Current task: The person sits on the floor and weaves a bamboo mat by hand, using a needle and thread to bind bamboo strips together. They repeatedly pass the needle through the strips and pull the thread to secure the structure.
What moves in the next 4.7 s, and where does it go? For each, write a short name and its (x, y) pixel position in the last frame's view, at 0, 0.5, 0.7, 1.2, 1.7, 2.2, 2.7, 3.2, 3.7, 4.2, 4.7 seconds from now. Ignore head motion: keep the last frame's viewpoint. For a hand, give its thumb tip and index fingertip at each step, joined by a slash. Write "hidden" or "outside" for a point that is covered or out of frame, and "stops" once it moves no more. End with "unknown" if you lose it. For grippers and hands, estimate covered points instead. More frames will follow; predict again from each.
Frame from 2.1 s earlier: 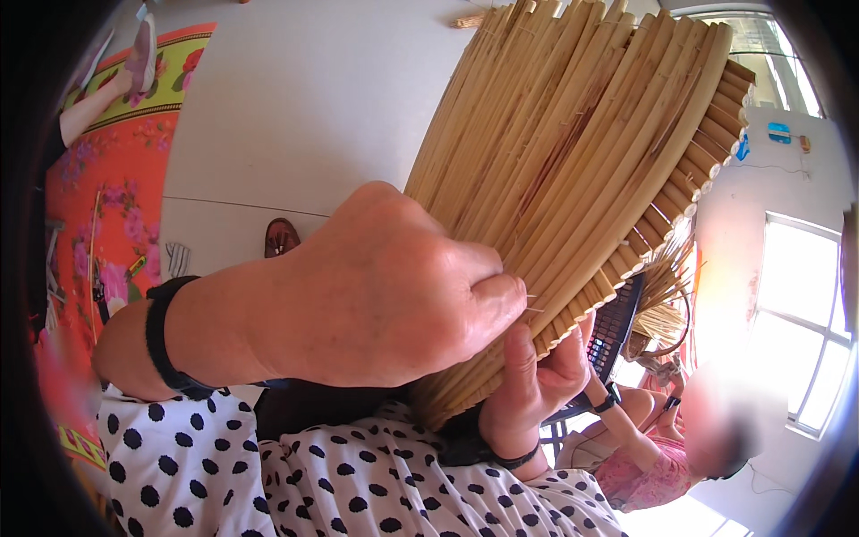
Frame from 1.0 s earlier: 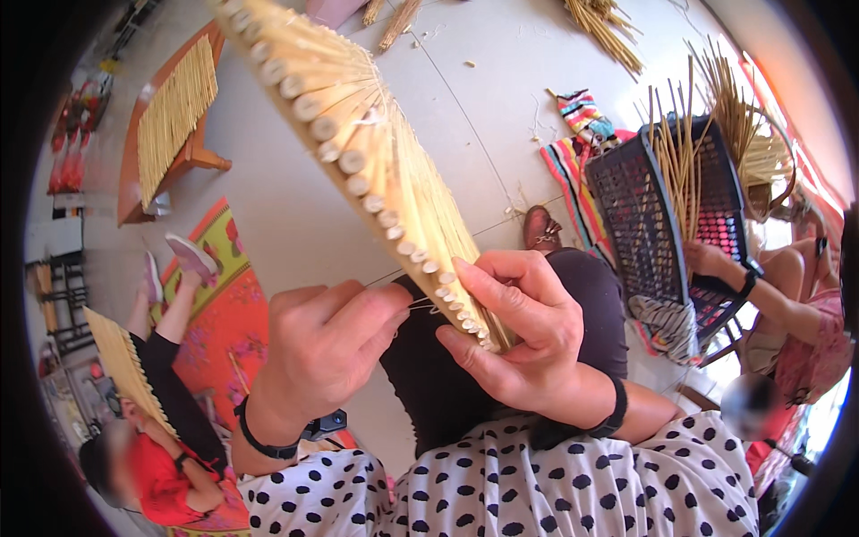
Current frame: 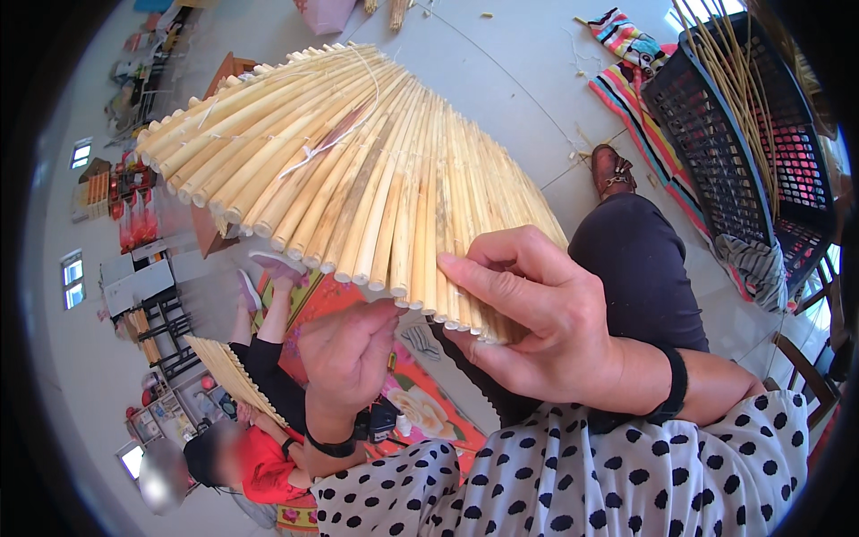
bamboo stick mat: (376, 181) (369, 179) (366, 178) (368, 179) (375, 180) (377, 179) (374, 175) (370, 168) (371, 233) (356, 207) (419, 145)
needle with white thread: (404, 310) (409, 310) (411, 310) (416, 310) hidden hidden hidden hidden (509, 228) stops
left hand: (393, 314)/(394, 305) (385, 320)/(418, 287) (383, 320)/(416, 290) (402, 313)/(404, 303) (417, 306)/(408, 306) (403, 306)/(396, 306) (407, 284)/(386, 276) (377, 303)/(342, 265) (220, 226)/(202, 209) (234, 330)/(213, 318) (395, 373)/(364, 336)
right hand: (466, 330)/(441, 262) (469, 323)/(444, 256) (469, 323)/(444, 255) (470, 325)/(440, 258) (464, 330)/(434, 263) (464, 330)/(439, 260) (457, 319)/(436, 256) (452, 312)/(430, 252) (459, 321)/(432, 297) (442, 379)/(429, 341) (545, 138)/(531, 130)

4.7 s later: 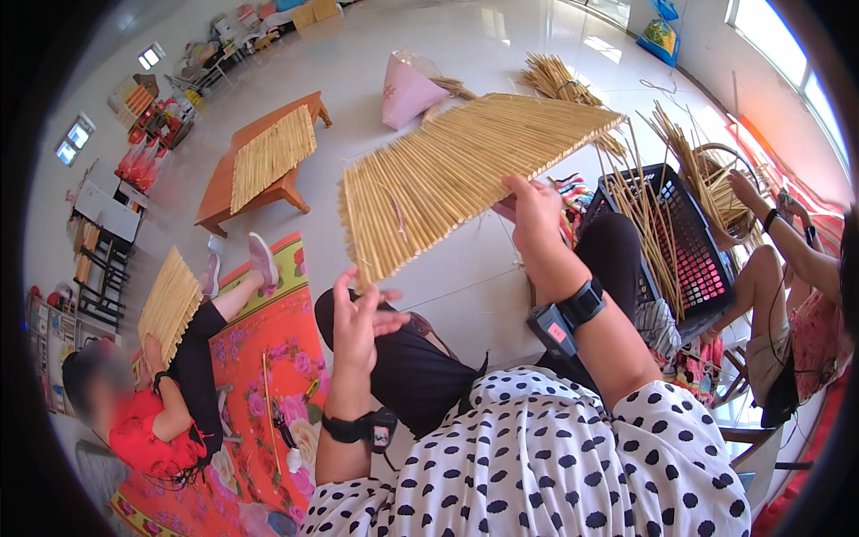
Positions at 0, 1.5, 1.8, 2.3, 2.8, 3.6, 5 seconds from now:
bamboo stick mat: (456, 168) (491, 236) (485, 236) (494, 233) (485, 210) stops
left hand: (378, 287)/(359, 271) (505, 353)/(501, 316) (501, 345)/(497, 311) (446, 240)/(446, 228) (476, 244)/(505, 208) (482, 280)/(489, 271) (470, 339)/(465, 329)
right hand: (506, 175)/(501, 177) (492, 201)/(499, 187) (520, 197)/(525, 174) (499, 248)/(524, 247) (505, 238)/(498, 216) (503, 260)/(494, 249) (477, 303)/(469, 260)

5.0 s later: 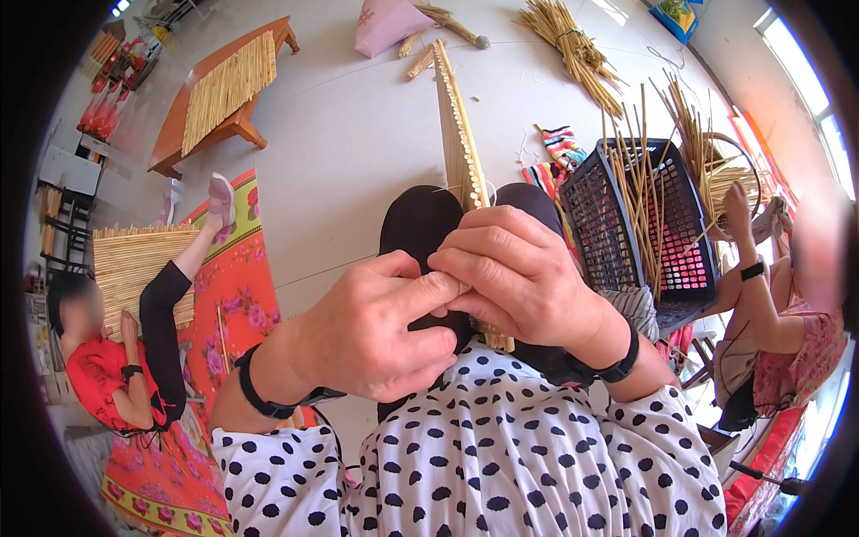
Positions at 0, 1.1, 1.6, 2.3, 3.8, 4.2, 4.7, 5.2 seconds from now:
needle with white thread: (445, 193) (445, 193) (445, 193) (464, 187) (418, 147) (377, 147) (372, 176) (433, 199)
left hand: (435, 349)/(430, 341) (427, 372)/(411, 356) (404, 221)/(400, 216) (448, 190)/(437, 189) (392, 127)/(413, 128) (365, 162)/(363, 169) (364, 179)/(360, 185) (426, 235)/(428, 226)
right hand: (446, 306)/(440, 254) (521, 244)/(527, 201) (536, 205)/(537, 174) (467, 208)/(488, 208) (493, 192)/(516, 186) (515, 181)/(537, 192) (526, 179)/(545, 199) (520, 183)/(532, 191)

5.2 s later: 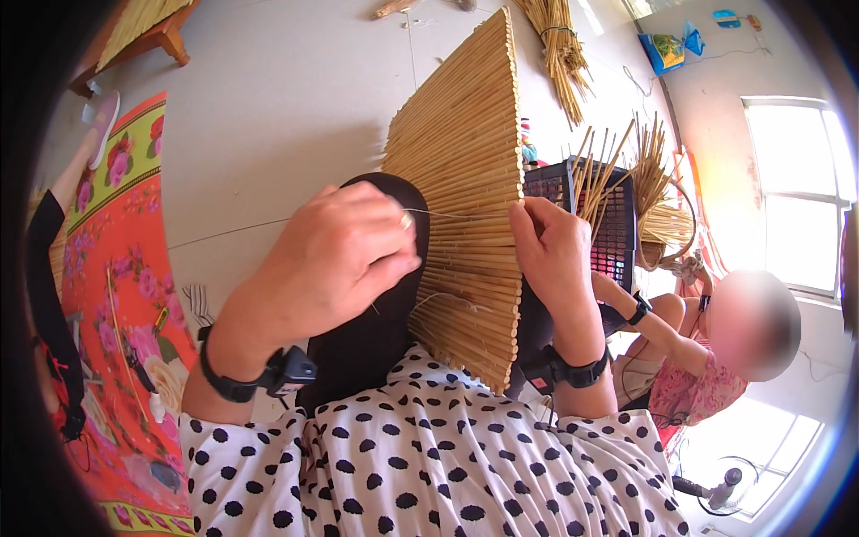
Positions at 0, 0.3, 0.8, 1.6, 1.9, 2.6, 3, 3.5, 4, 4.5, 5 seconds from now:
bamboo stick mat: (467, 201) (460, 182) (458, 175) (458, 171) (467, 178) (476, 190) (460, 176) (453, 191) (435, 193) (441, 214) (439, 216)
needle with white thread: (419, 212) (363, 233) (492, 206) (349, 232) (468, 213) hidden hidden (376, 211) (429, 208) (330, 309) (334, 308)
left hand: (402, 260)/(407, 249) (459, 228)/(469, 210) (469, 222)/(469, 221) (463, 217)/(466, 213) (459, 223)/(459, 205) (403, 200)/(377, 211) (397, 201)/(367, 225) (365, 214)/(358, 203) (412, 197)/(396, 200) (433, 193)/(421, 190) (314, 299)/(323, 289)
right hand: (513, 205)/(517, 214) (505, 204)/(511, 212) (506, 209)/(514, 220) (506, 212)/(510, 214) (490, 246)/(498, 214) (436, 328)/(450, 230) (436, 352)/(445, 245) (454, 278)/(465, 221) (429, 232)/(456, 231) (457, 233)/(473, 229) (479, 226)/(493, 221)

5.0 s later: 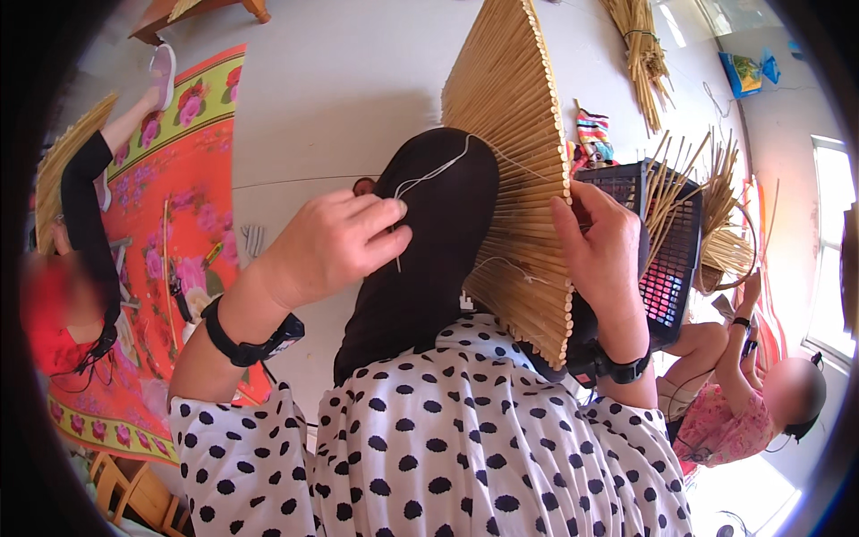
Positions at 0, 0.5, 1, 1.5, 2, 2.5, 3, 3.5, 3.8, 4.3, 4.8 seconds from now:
bamboo stick mat: (517, 181) (528, 180) (529, 160) (530, 164) (531, 165) (529, 165) (524, 159) (533, 153) (536, 146) (556, 148) (559, 146)
needle with white thread: (397, 252) (462, 231) (551, 190) (555, 203) (555, 203) (554, 202) (546, 204) (530, 201) (511, 199) (485, 193) (487, 188)
left hand: (378, 241)/(390, 232) (433, 228)/(430, 223) (515, 205)/(519, 194) (510, 211)/(520, 200) (511, 212)/(524, 200) (511, 211)/(524, 199) (502, 213)/(517, 202) (502, 204)/(517, 195) (481, 196)/(500, 189) (466, 189)/(486, 182) (473, 188)/(491, 178)
right hand: (553, 199)/(567, 199) (567, 215)/(582, 203) (575, 224)/(586, 208) (574, 225)/(585, 212) (575, 227)/(586, 215) (572, 226)/(584, 215) (561, 226)/(576, 216) (547, 223)/(564, 213) (532, 252)/(557, 208) (528, 255)/(562, 208) (529, 253)/(563, 206)

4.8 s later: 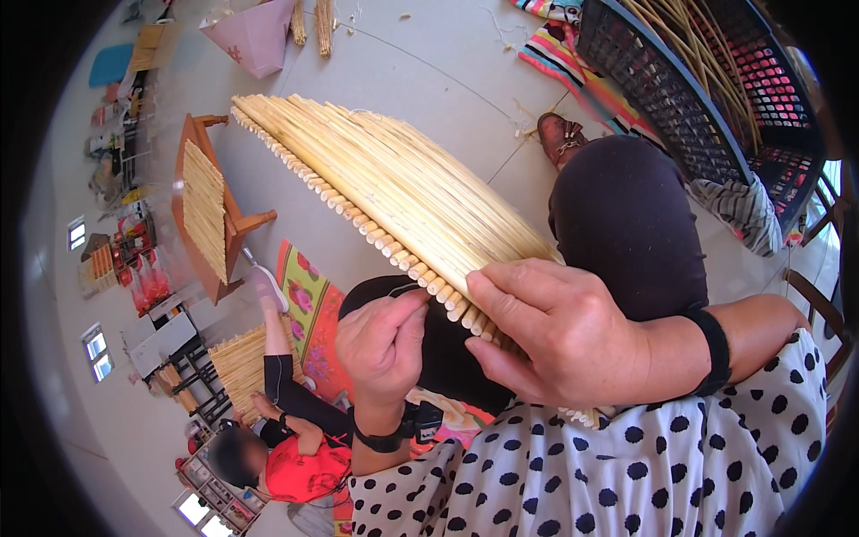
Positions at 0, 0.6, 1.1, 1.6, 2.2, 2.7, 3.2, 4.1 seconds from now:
bamboo stick mat: (416, 215) (408, 240) (399, 242) (397, 248) (398, 252) (404, 250) (405, 248) (406, 241)
needle with white thread: (429, 294) (411, 287) (400, 301) (417, 287) (412, 283) (406, 283) (415, 278) (409, 277)
left hand: (421, 304)/(418, 293) (390, 318)/(391, 315) (376, 331)/(379, 329) (394, 318)/(396, 322) (372, 293)/(364, 279) (342, 297)/(360, 287) (344, 294)/(364, 274) (389, 269)/(365, 260)
right hand: (484, 346)/(470, 280) (461, 380)/(438, 307) (458, 388)/(423, 317) (466, 377)/(429, 304) (461, 382)/(429, 304) (463, 392)/(434, 310) (469, 378)/(434, 302) (465, 386)/(435, 301)

